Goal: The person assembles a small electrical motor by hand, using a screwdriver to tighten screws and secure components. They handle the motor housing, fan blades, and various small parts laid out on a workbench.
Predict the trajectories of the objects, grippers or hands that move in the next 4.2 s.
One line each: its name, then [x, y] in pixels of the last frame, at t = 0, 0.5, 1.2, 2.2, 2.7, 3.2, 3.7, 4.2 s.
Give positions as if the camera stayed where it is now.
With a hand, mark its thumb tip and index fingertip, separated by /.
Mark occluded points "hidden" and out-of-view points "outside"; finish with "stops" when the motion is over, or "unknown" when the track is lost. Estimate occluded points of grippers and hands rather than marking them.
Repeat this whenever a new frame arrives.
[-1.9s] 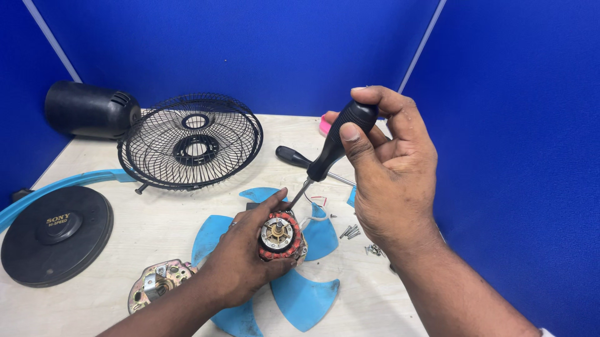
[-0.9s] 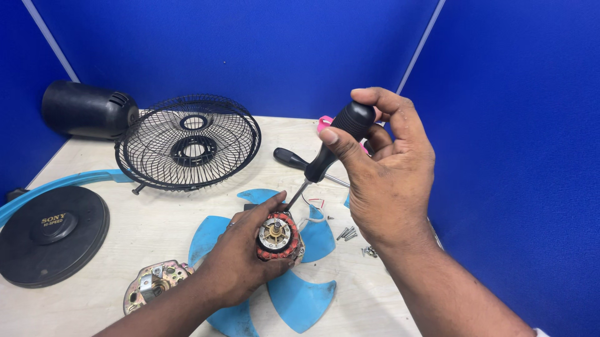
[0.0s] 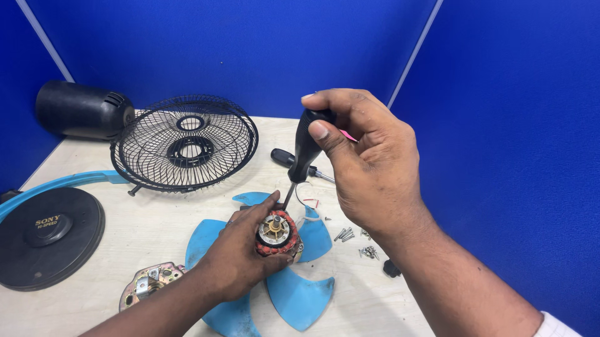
black-handled screwdriver with dark shaft: [303, 158] [307, 154] [329, 156] [303, 164] [294, 167] stops
fan motor with red windings: [276, 234] [276, 238] [280, 242] [274, 253] [272, 253] stops
blue five-blade fan propeller: [262, 261] [266, 261] [274, 263] [268, 277] [264, 282] stops
left hand: [296, 260]/[274, 189] [298, 274]/[285, 190] [288, 211]/[289, 220] [274, 220]/[279, 232] [269, 215]/[275, 229] [267, 216]/[274, 232] [268, 224]/[269, 236] [268, 222]/[271, 233]
right hand: [307, 124]/[303, 97] [317, 118]/[327, 86] [329, 132]/[340, 102] [293, 148]/[310, 105] [298, 138]/[299, 112] [284, 138]/[315, 98] [291, 141]/[311, 113] [295, 137]/[305, 98]

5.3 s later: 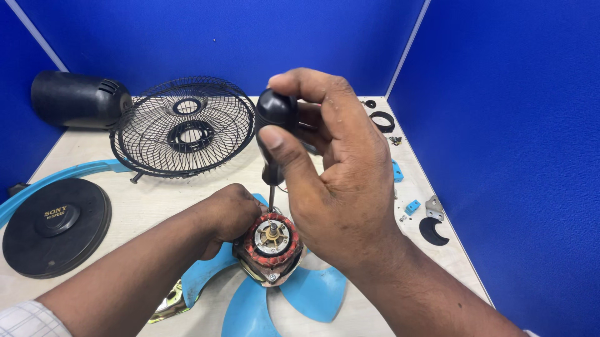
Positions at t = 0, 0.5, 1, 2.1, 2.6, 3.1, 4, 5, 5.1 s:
black-handled screwdriver with dark shaft: [273, 153] [281, 147] [288, 147] [286, 139] [291, 140] [288, 138] [323, 149] hidden hidden
left hand: [268, 212]/[272, 227] [267, 213]/[272, 224] [260, 211]/[264, 224] [265, 210]/[258, 207] [264, 213]/[261, 214] [264, 213]/[261, 213] [265, 213]/[269, 215] [270, 213]/[266, 209] [268, 216]/[264, 211]
right hand: [264, 134]/[277, 91] [288, 110]/[287, 72] [286, 111]/[301, 78] [300, 112]/[311, 68] [274, 104]/[308, 68] [300, 81]/[307, 47] [345, 89]/[323, 70] [274, 219]/[290, 219] [274, 219]/[290, 216]

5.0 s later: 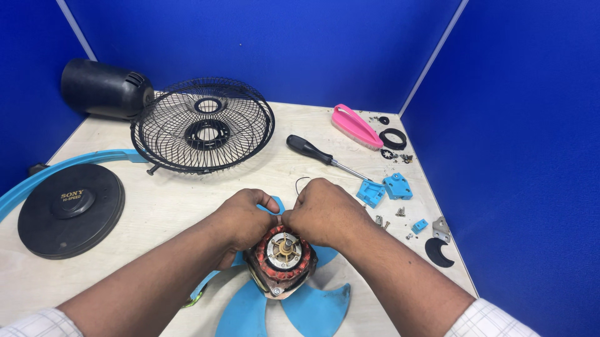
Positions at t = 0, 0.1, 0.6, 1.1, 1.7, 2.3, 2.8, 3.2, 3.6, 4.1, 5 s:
black-handled screwdriver with dark shaft: hidden hidden hidden hidden hidden hidden [350, 254] [350, 254] [364, 256] [402, 300] hidden
fan motor with red windings: [282, 257] [283, 258] [287, 265] [286, 264] [287, 268] [287, 280] [285, 275] [283, 271] [284, 270] [286, 282] [278, 241]
blue five-blade fan propeller: [274, 279] [274, 279] [274, 279] [274, 279] [274, 279] [274, 279] [274, 279] [274, 279] [274, 279] [274, 279] [263, 271]
short silver screw: [279, 219] [279, 220] hidden hidden hidden hidden [280, 234] [277, 235] [292, 227] hidden hidden
left hand: [283, 220]/[278, 216] [280, 223]/[276, 217] [277, 223]/[282, 231] [272, 223]/[283, 230] [259, 237]/[276, 238] [271, 240]/[274, 248] [263, 234]/[279, 243] [268, 244]/[279, 246] [264, 241]/[275, 244] [267, 250]/[275, 252] [243, 233]/[249, 232]
right hand: [287, 227]/[302, 228] [287, 227]/[302, 225] [283, 225]/[298, 223] [286, 228]/[305, 235] [279, 233]/[293, 226] [277, 243]/[293, 238] [288, 243]/[287, 237] [287, 238]/[282, 232] [290, 228]/[288, 225] [299, 320]/[306, 253] [306, 249]/[278, 209]

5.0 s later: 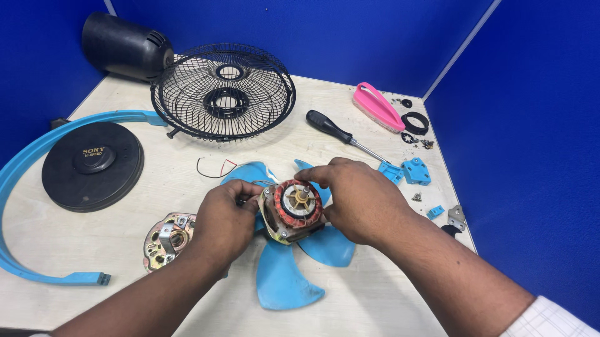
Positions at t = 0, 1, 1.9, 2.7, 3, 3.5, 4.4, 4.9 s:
black-handled screwdriver with dark shaft: hidden hidden hidden [360, 203] [377, 208] [403, 233] [441, 291] hidden
fan motor with red windings: [294, 209] [299, 214] [304, 217] [299, 216] [299, 215] [298, 215] [305, 208] [305, 208]
short silver screw: hidden hidden [278, 184] [288, 177] [315, 167] [351, 184] [348, 203] [348, 203]
left hand: [258, 199]/[263, 199] [264, 193]/[264, 203] [271, 199]/[271, 209] [261, 203]/[274, 207] [262, 197]/[271, 202] [256, 197]/[266, 210] [356, 166]/[351, 172] [287, 138]/[285, 145]
right hand: [323, 218]/[298, 177] [275, 188]/[281, 183] [283, 200]/[282, 193] [291, 170]/[291, 164] [322, 164]/[320, 161] [358, 179]/[356, 181] [402, 228]/[400, 230] [381, 198]/[376, 190]

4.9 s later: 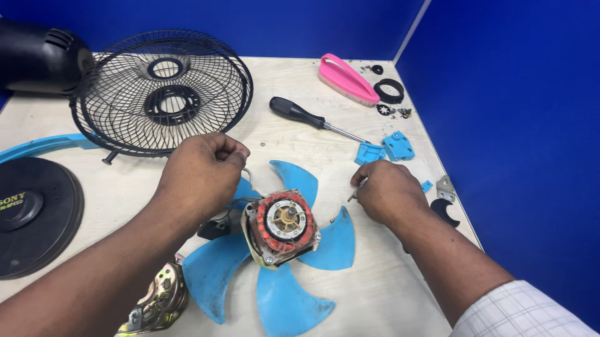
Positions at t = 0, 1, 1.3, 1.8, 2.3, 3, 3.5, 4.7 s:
black-handled screwdriver with dark shaft: hidden hidden hidden [383, 230] [368, 274] [321, 333] [364, 293] [376, 297]
long silver bolt: [354, 195] [341, 181] [340, 173] [313, 159] [261, 202] [209, 271] [256, 204] [293, 178]
left hand: [244, 153]/[244, 160] [259, 150]/[259, 142] [252, 156]/[255, 158] [217, 163]/[218, 164] [163, 233]/[166, 238] [122, 295]/[127, 298] [167, 204]/[169, 203] [269, 182]/[269, 170]
right hand: [362, 196]/[356, 186] [353, 186]/[352, 188] [355, 180]/[354, 180] [311, 163]/[309, 164] [280, 206]/[277, 196] [218, 283]/[224, 285] [280, 220]/[270, 211] [302, 186]/[303, 186]

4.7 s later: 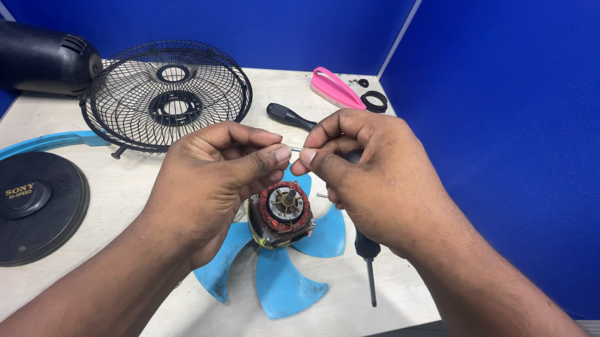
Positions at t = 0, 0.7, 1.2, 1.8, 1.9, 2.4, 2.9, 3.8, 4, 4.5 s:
black-handled screwdriver with dark shaft: [367, 243] [358, 252] [379, 253] [409, 281] [410, 279] hidden hidden [436, 290] [432, 286] hidden
short silver screw: [322, 195] [322, 195] [322, 195] [322, 195] [322, 195] [322, 195] [341, 204] [380, 221] stops
long silver bolt: [296, 149] [298, 144] [321, 147] [359, 214] [362, 214] hidden hidden [364, 226] stops
left hand: [276, 152]/[275, 144] [285, 143]/[287, 130] [306, 153]/[298, 156] [233, 153]/[235, 147] [230, 157]/[233, 151] [222, 163]/[224, 160] [229, 161]/[230, 156] [263, 163]/[267, 155] [260, 166]/[262, 159] [236, 159]/[238, 152]
right hand: [305, 152]/[305, 154] [305, 133]/[305, 170] [335, 146]/[330, 173] [365, 212]/[363, 221] [365, 209]/[365, 221] [347, 194]/[343, 189] [333, 195]/[332, 194] [391, 231]/[387, 229] [392, 218]/[387, 220] [358, 184]/[353, 177]

